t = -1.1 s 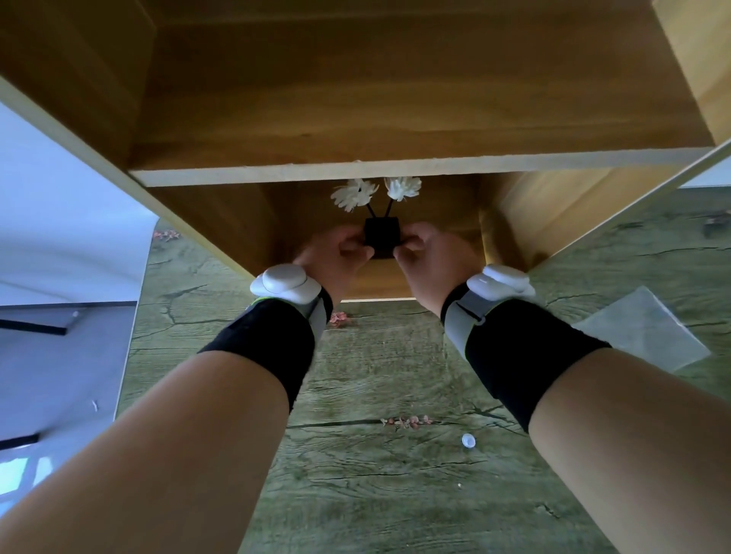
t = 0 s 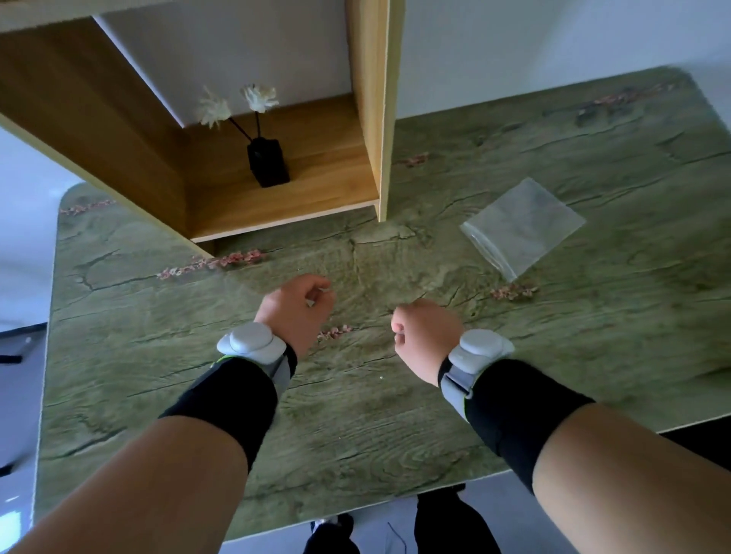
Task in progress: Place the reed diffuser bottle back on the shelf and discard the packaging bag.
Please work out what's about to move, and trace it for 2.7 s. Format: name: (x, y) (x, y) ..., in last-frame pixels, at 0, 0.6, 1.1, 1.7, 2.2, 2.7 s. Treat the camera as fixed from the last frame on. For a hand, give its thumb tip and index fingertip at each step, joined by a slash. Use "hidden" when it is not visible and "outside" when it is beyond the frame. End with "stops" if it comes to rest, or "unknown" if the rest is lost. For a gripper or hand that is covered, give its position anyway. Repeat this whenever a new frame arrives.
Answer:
clear plastic zip bag: (523, 227) (520, 225) (476, 199) (486, 207) (520, 223) (715, 303)
small white bottle stopper: hidden (527, 280) (551, 255) (554, 219) hidden hidden
left hand: (331, 290)/(332, 281) (473, 240)/(480, 218) (495, 231)/(489, 238) (510, 223)/(515, 231) (535, 214)/(535, 227) outside
right hand: (403, 331)/(404, 333) (508, 292)/(499, 275) (526, 271)/(525, 261) (545, 225)/(548, 225) (586, 175)/(576, 188) outside

